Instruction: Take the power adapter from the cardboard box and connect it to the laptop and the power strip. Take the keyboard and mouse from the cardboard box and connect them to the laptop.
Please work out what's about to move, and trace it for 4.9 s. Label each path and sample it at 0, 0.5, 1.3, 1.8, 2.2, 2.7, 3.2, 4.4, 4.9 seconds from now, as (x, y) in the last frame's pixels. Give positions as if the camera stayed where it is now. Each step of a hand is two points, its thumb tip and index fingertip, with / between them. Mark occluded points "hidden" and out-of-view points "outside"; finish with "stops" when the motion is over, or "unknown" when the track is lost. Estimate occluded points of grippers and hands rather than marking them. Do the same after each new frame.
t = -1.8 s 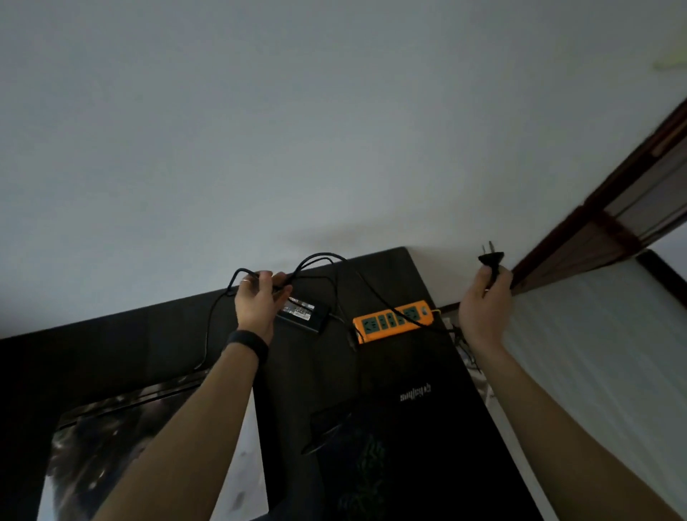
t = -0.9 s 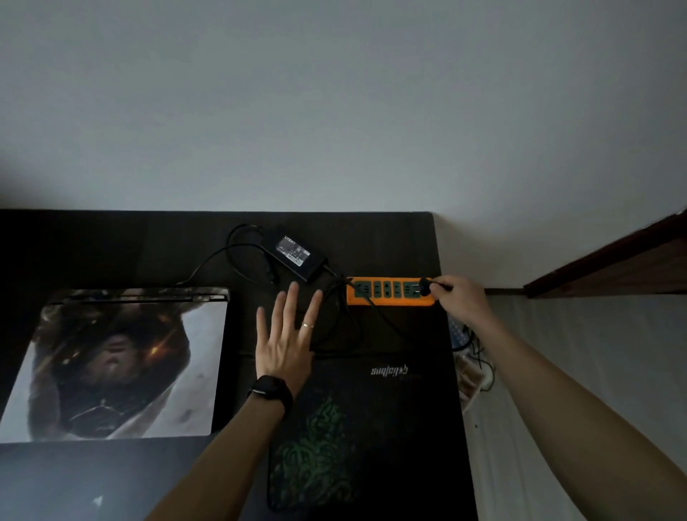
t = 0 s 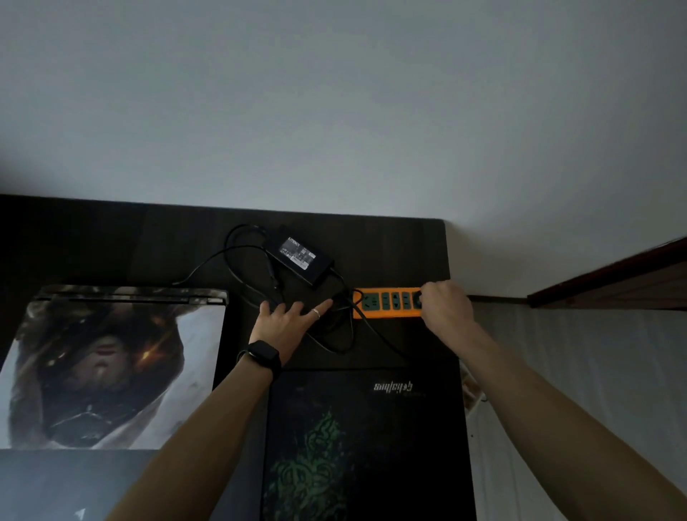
orange power strip: (393, 302) (401, 282) stops
left hand: (296, 321)/(330, 291) (306, 300)/(309, 282) (266, 397)/(271, 358) (218, 448)/(207, 398) outside/(41, 516) outside outside outside outside
right hand: (421, 304)/(428, 298) (429, 280)/(435, 283) (367, 337)/(383, 302) (339, 379)/(359, 327) outside/(127, 508) outside outside outside outside

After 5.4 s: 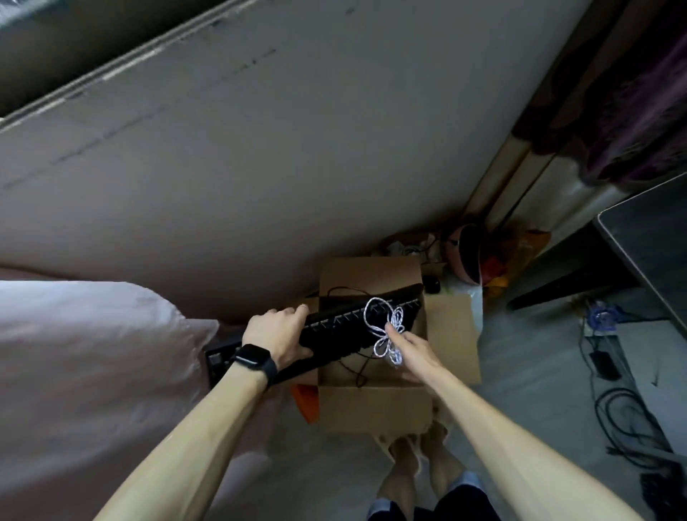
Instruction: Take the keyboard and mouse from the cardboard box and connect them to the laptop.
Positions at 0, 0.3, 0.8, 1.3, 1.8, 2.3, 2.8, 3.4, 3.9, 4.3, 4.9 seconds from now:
black keyboard: (315, 336) (304, 342) (277, 340) (394, 187) hidden hidden hidden outside outside outside hidden
white wired mouse: (395, 352) (395, 352) (457, 344) outside hidden hidden hidden outside outside stops
black keyboard USB cable: (359, 372) (360, 372) (374, 382) (366, 518) hidden hidden outside outside outside outside outside
left hand: (314, 347)/(301, 312) (301, 362)/(278, 327) (277, 378)/(231, 343) (389, 286)/(311, 190) unknown
right hand: (387, 324)/(391, 350) (386, 327)/(396, 345) (469, 307)/(461, 344) outside unknown

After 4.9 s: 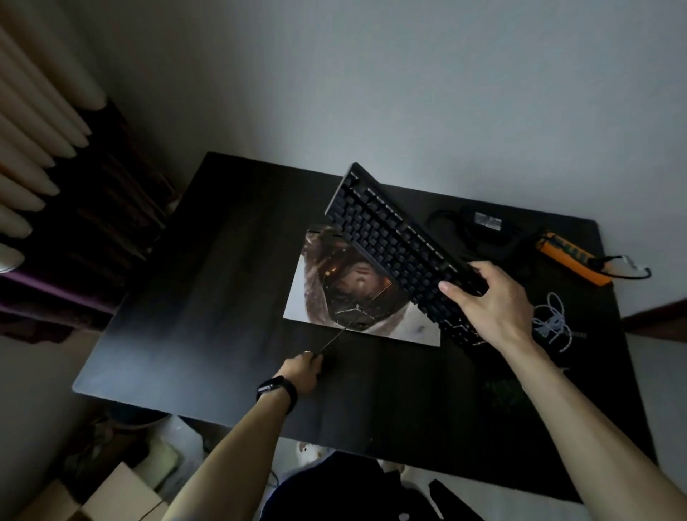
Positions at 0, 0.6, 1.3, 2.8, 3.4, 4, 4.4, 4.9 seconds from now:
black keyboard: (419, 263) (449, 305) (369, 371) (354, 391) stops
black keyboard USB cable: (325, 346) (289, 266) (246, 273) (299, 290) (344, 241) (378, 242) (395, 241) (378, 274)
left hand: (321, 357)/(317, 369) (282, 262)/(270, 265) (231, 240)/(217, 244) (320, 267)/(312, 270) (297, 258)/(291, 274) (362, 244)/(350, 263) (326, 231)/(320, 253) (342, 250)/(322, 285)
right hand: (443, 282)/(463, 270) (467, 314)/(486, 313) (395, 380)/(406, 372) (368, 373)/(379, 346) (415, 242)/(407, 250) (405, 249)/(408, 259) (456, 269)/(466, 248) (406, 283)/(408, 288)

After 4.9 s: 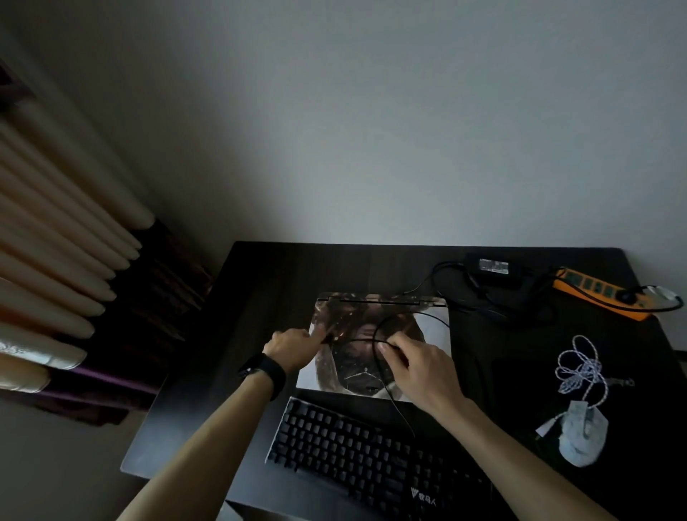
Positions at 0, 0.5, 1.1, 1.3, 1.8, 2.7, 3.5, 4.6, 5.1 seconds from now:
black keyboard USB cable: (360, 339) (300, 381) (244, 403) (196, 387) (207, 344) (265, 354) (244, 341) (237, 367) (236, 369)
left hand: (324, 321)/(313, 354) (254, 328)/(263, 324) (199, 329)/(207, 337) (191, 309)/(196, 318) (190, 306)/(199, 301) (261, 340)/(263, 336) (274, 367)/(288, 358) (289, 339)/(295, 335) (293, 338)/(299, 334)
right hand: (382, 346)/(388, 351) (408, 412)/(426, 427) (305, 333)/(312, 333) (231, 352)/(226, 359) (261, 339)/(270, 336) (295, 393)/(295, 390) (292, 367)/(316, 336) (299, 353)/(319, 330) (297, 364)/(325, 322)

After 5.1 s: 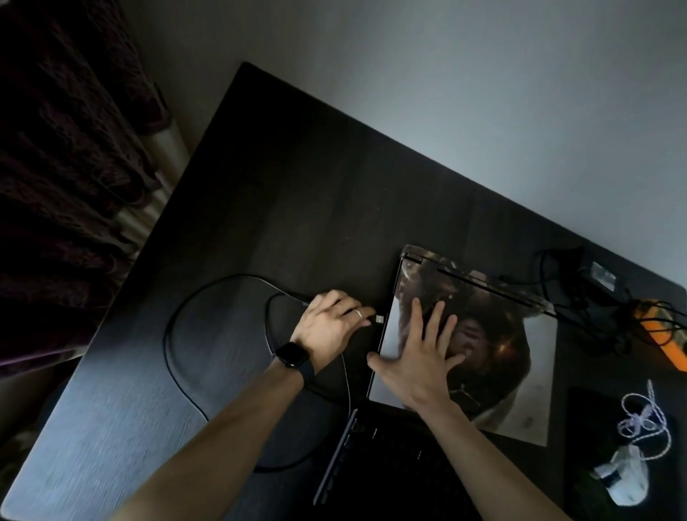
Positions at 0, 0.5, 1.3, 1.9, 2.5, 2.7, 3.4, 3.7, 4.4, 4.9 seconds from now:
left hand: (368, 317)/(369, 306) (370, 321)/(375, 311) (368, 329)/(374, 321) (370, 323)/(373, 312) (371, 318)/(377, 307) (369, 321)/(375, 309) (369, 326)/(376, 315) (367, 326)/(373, 312) (357, 316)/(353, 309) (364, 316)/(357, 316)

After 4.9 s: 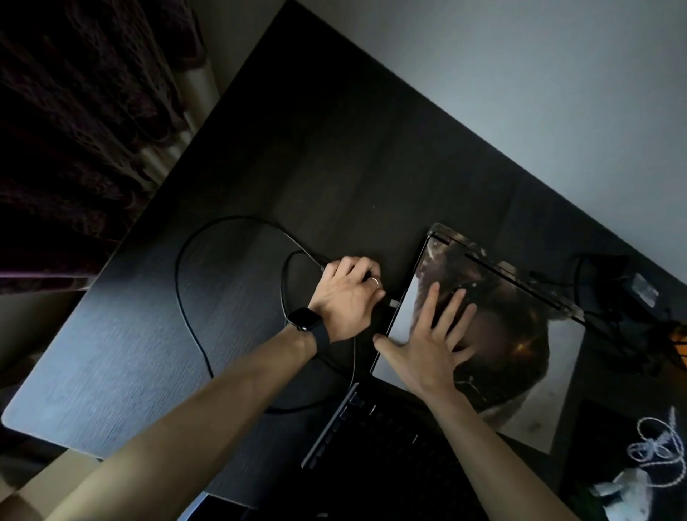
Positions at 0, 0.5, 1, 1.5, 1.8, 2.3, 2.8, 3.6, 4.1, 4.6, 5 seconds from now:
black keyboard USB cable: (263, 290) (263, 291) (262, 294) (256, 294) (256, 292) (256, 289) (258, 291) (263, 292) (265, 291) (282, 327) (249, 336)
left hand: (379, 291)/(372, 290) (381, 286)/(376, 285) (383, 306)/(386, 292) (379, 297)/(379, 287) (380, 292)/(383, 283) (379, 294)/(383, 283) (379, 293)/(383, 284) (385, 299)/(385, 286) (386, 300)/(383, 289) (241, 340)/(204, 257) (199, 248)/(184, 258)
right hand: (365, 343)/(436, 286) (367, 341)/(434, 286) (368, 341)/(435, 286) (381, 350)/(432, 285) (380, 349)/(431, 283) (379, 350)/(433, 283) (378, 349)/(433, 283) (378, 350)/(432, 283) (379, 349)/(432, 283) (364, 338)/(402, 283) (308, 322)/(321, 319)

